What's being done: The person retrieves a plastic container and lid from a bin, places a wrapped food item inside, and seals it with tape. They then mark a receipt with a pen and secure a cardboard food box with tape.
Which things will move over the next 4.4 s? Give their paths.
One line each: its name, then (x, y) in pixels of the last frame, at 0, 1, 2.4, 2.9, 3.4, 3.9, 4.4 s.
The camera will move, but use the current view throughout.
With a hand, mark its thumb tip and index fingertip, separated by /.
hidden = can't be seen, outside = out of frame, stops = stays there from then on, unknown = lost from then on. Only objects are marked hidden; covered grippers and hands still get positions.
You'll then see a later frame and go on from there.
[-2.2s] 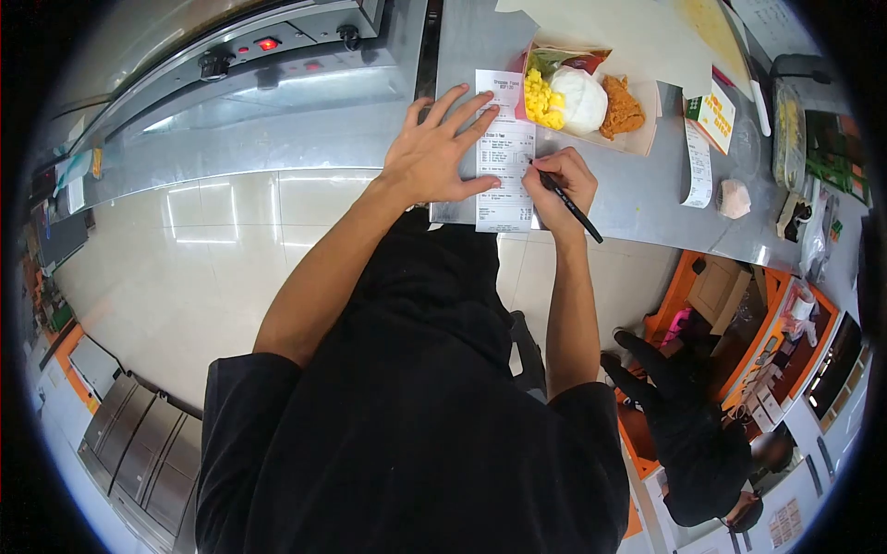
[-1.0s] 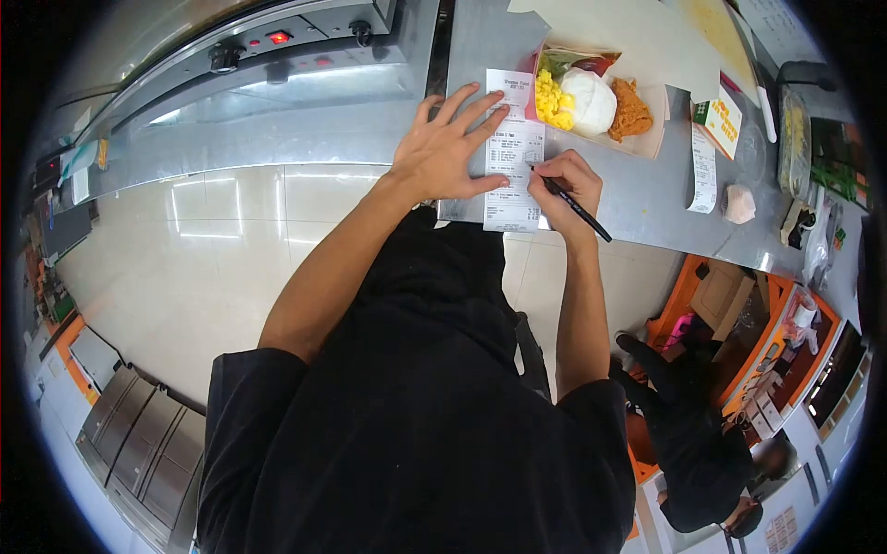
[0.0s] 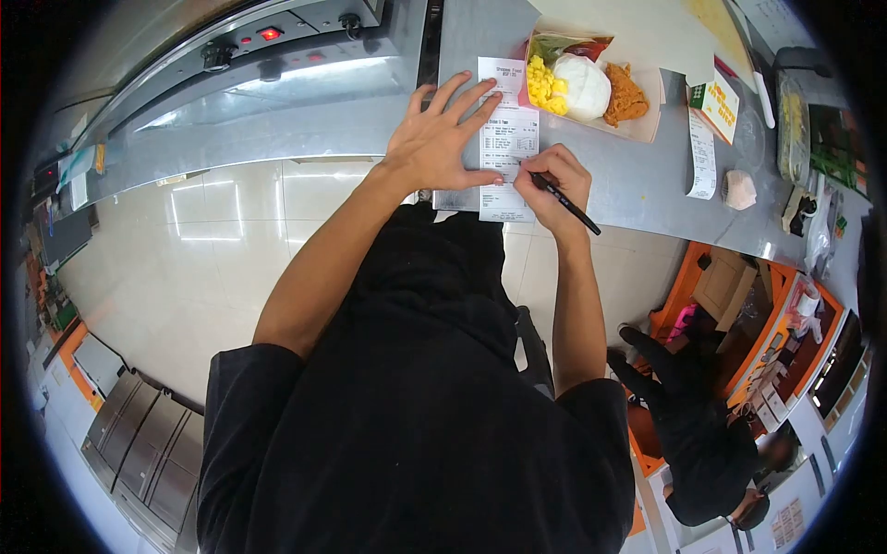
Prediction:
black pen: (564, 201) (551, 211) (576, 225) (561, 228) (560, 224) (581, 219) (553, 171)
right hand: (526, 164)/(531, 162) (514, 178)/(519, 176) (544, 187)/(550, 184) (524, 197)/(530, 194) (523, 192)/(530, 191) (546, 180)/(553, 182) (521, 148)/(527, 146)

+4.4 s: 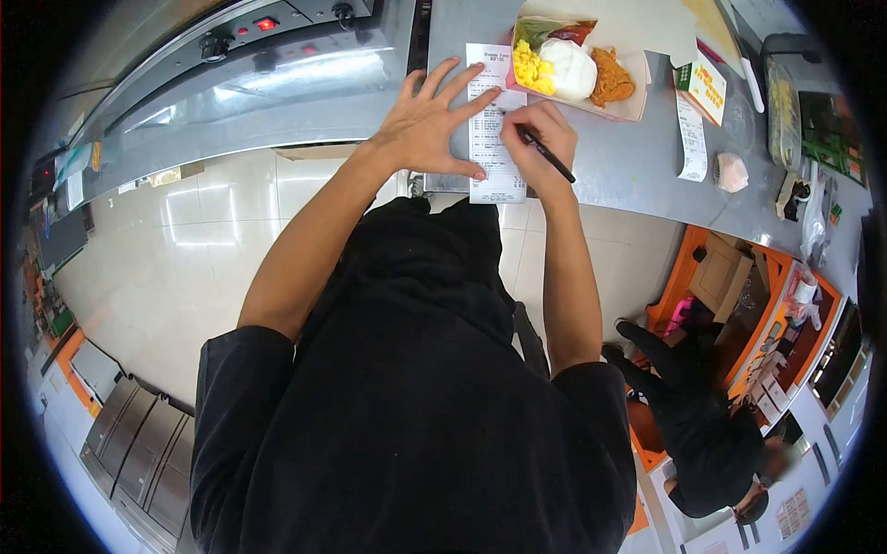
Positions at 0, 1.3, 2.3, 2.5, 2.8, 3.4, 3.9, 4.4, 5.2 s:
black pen: (542, 150) (528, 115) (536, 131) stops
long paper receipt: (493, 129) (498, 132) (508, 143) stops
left hand: (476, 172)/(500, 89) (472, 169)/(488, 80) (516, 192)/(521, 178) (612, 193)/(620, 182) (710, 201)/(713, 189) (717, 173)/(713, 158) (786, 206)/(784, 202) (742, 194)/(738, 185) (834, 241)/(837, 229)
right hand: (509, 127)/(515, 125) (544, 136)/(551, 129) (718, 212)/(727, 210) (749, 202)/(764, 192) (738, 193)/(745, 161) (772, 210)/(784, 192) unknown

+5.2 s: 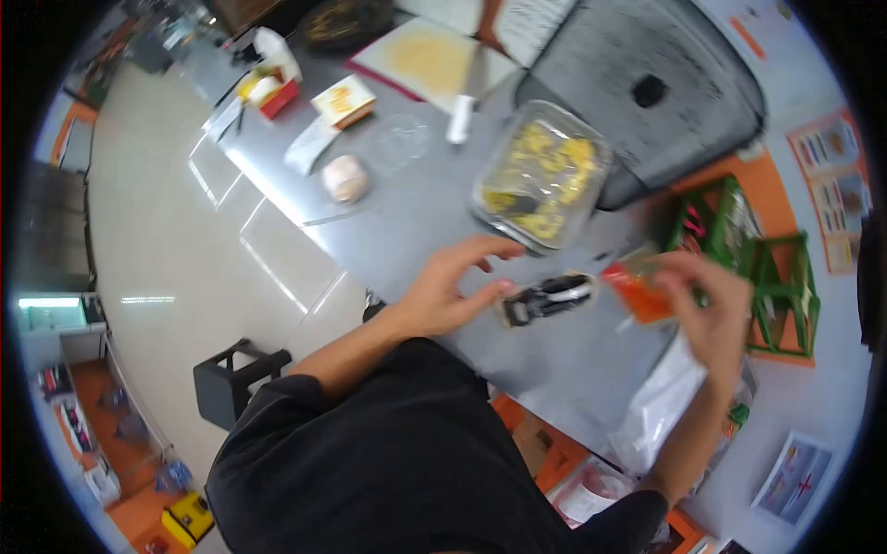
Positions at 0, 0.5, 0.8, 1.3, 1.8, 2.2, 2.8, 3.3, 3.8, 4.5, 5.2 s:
clear plastic clamshell container: (370, 162) (374, 160) (385, 172) (380, 185) (379, 191) (377, 193) (377, 189) (349, 202) (358, 214) (386, 203) (377, 195)
round paper-wrapped food item: (344, 179) (351, 171) (363, 196) (349, 206) (350, 207) (345, 211) (349, 207) (347, 204) (357, 214) (384, 204) (376, 196)
orange sauce packet: (639, 292) (331, 174) (341, 148) (335, 158) (340, 168) (345, 175) (345, 175) (335, 167) (347, 180) (379, 176) (381, 177)
left hand: (502, 275)/(512, 241) (325, 170)/(334, 154) (337, 192)/(340, 163) (330, 165)/(335, 146) (331, 164)/(343, 159) (322, 178)/(341, 165) (325, 207)/(343, 176) (315, 150)/(326, 151) (313, 184)/(320, 180) (348, 215)/(350, 218) (355, 214)/(353, 216)
right hand: (669, 272)/(670, 253) (342, 171)/(346, 166) (350, 150)/(353, 146) (347, 172)/(349, 166) (349, 185)/(353, 172) (343, 203)/(348, 184) (413, 177)/(432, 173) (318, 210)/(316, 198) (318, 220)/(323, 219) (373, 220)/(378, 223) (544, 305)/(539, 302)

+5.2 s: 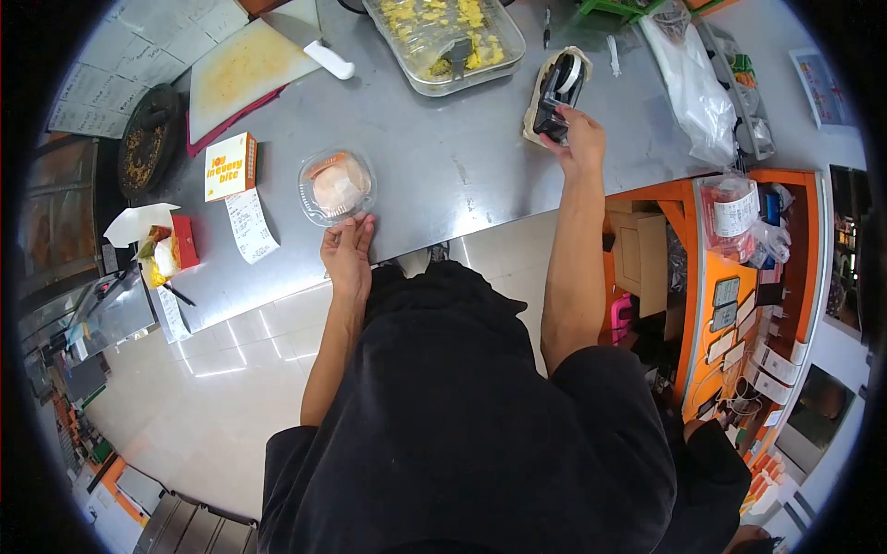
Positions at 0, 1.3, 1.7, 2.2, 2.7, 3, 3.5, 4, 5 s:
orange sauce packet: (328, 165) (318, 169) (318, 168) (317, 168) (314, 167) (316, 164) (314, 176) stops
left hand: (348, 214)/(348, 218) (347, 215)/(348, 219) (348, 215)/(349, 219) (347, 214)/(348, 219) (344, 215)/(346, 217) (307, 218)/(312, 220) (345, 218)/(344, 219) (348, 217)/(349, 217) (346, 223)/(351, 223)
right hand: (565, 101)/(557, 104) (363, 200)/(377, 200) (369, 196)/(391, 194) (366, 194)/(370, 200) (364, 193)/(366, 197) (430, 159)/(433, 156) (564, 101)/(561, 106) (550, 128)/(547, 131) (356, 218)/(361, 218)

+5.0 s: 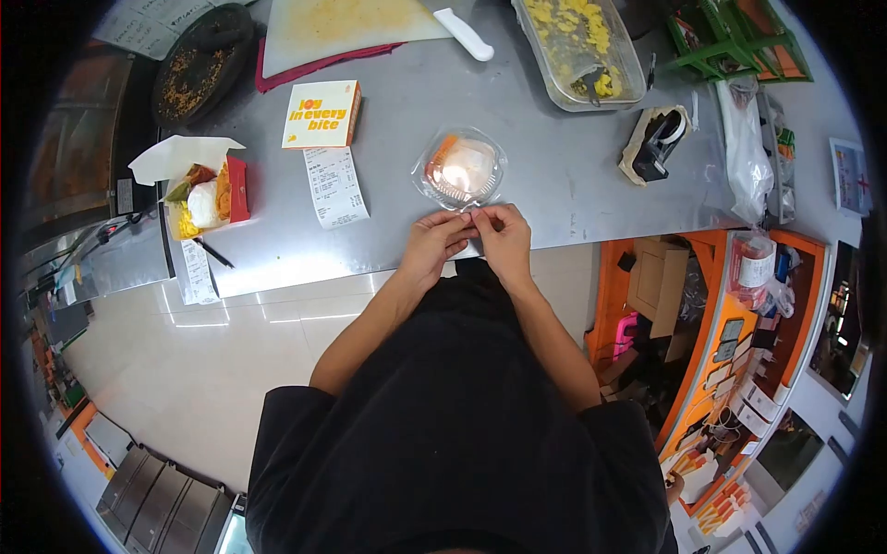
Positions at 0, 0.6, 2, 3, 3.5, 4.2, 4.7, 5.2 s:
cardboard chicken meal box: (205, 197) (205, 197) (205, 197) (205, 197) (206, 198) (217, 199) (223, 196) (229, 198)
clear plastic clamshell container: (462, 169) (470, 172) (462, 162) (466, 130) (473, 133) stops
round paper-wrapped food item: (466, 169) (475, 172) (466, 161) (466, 136) (476, 136) stops
orange sauce packet: (442, 151) (450, 156) (442, 146) (461, 110) stops
left hand: (465, 212)/(467, 212) (469, 204)/(469, 215) (457, 202)/(454, 209) (298, 218)/(289, 197) (149, 196)/(143, 181) (164, 211)/(156, 202) (176, 225)/(163, 193) (180, 217)/(177, 193)
right hand: (474, 209)/(476, 210) (476, 205)/(494, 224) (478, 200)/(475, 200) (380, 144)/(405, 110) (208, 176)/(205, 159) (217, 191)/(217, 178) (232, 201)/(220, 175) (218, 206)/(239, 169)

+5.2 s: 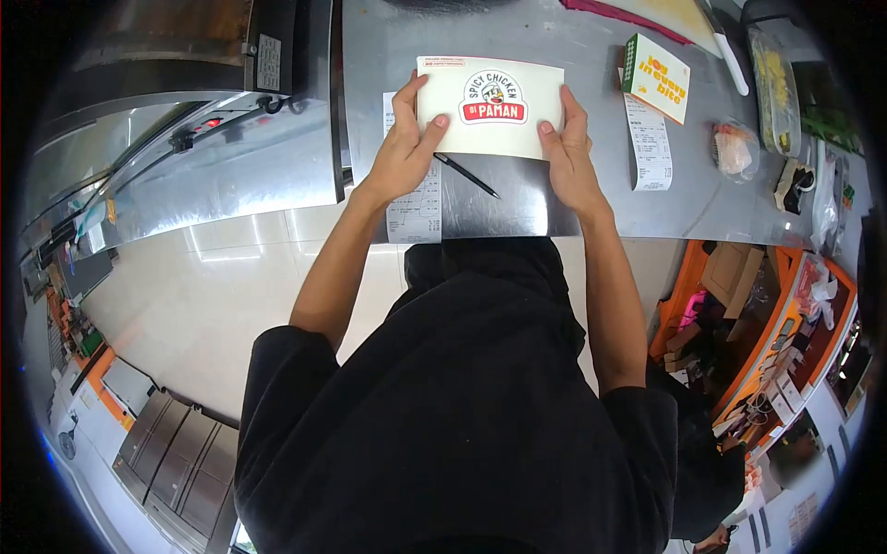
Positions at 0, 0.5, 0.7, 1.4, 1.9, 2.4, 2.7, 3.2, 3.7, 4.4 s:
black pen: (468, 176) (468, 176) (468, 176) (468, 176) (475, 167) (472, 147) (535, 116) (515, 92) stops
long paper receipt: (414, 205) (414, 205) (414, 205) (414, 205) (414, 205) (490, 145) (546, 124) (538, 98) stops
cardboard chicken meal box: (491, 109) (491, 107) (492, 100) (494, 99) (509, 94) (521, 54) (537, 33) (671, 170) (749, 216) (751, 215)
left hand: (444, 112)/(422, 75) (469, 144)/(473, 73) (463, 136)/(480, 72) (471, 141)/(500, 97) (477, 127)/(511, 87) (497, 97)/(524, 50) (532, 82)/(553, 25) (687, 222)/(717, 181) (753, 246)/(773, 233) (756, 244)/(775, 234)
right hand: (540, 121)/(564, 86) (522, 145)/(522, 76) (523, 144)/(513, 81) (523, 145)/(505, 108) (483, 191)/(473, 169) (507, 172)/(497, 149) (575, 140)/(571, 117) (796, 213)/(800, 219) (806, 199)/(801, 196) (795, 219)/(792, 216)

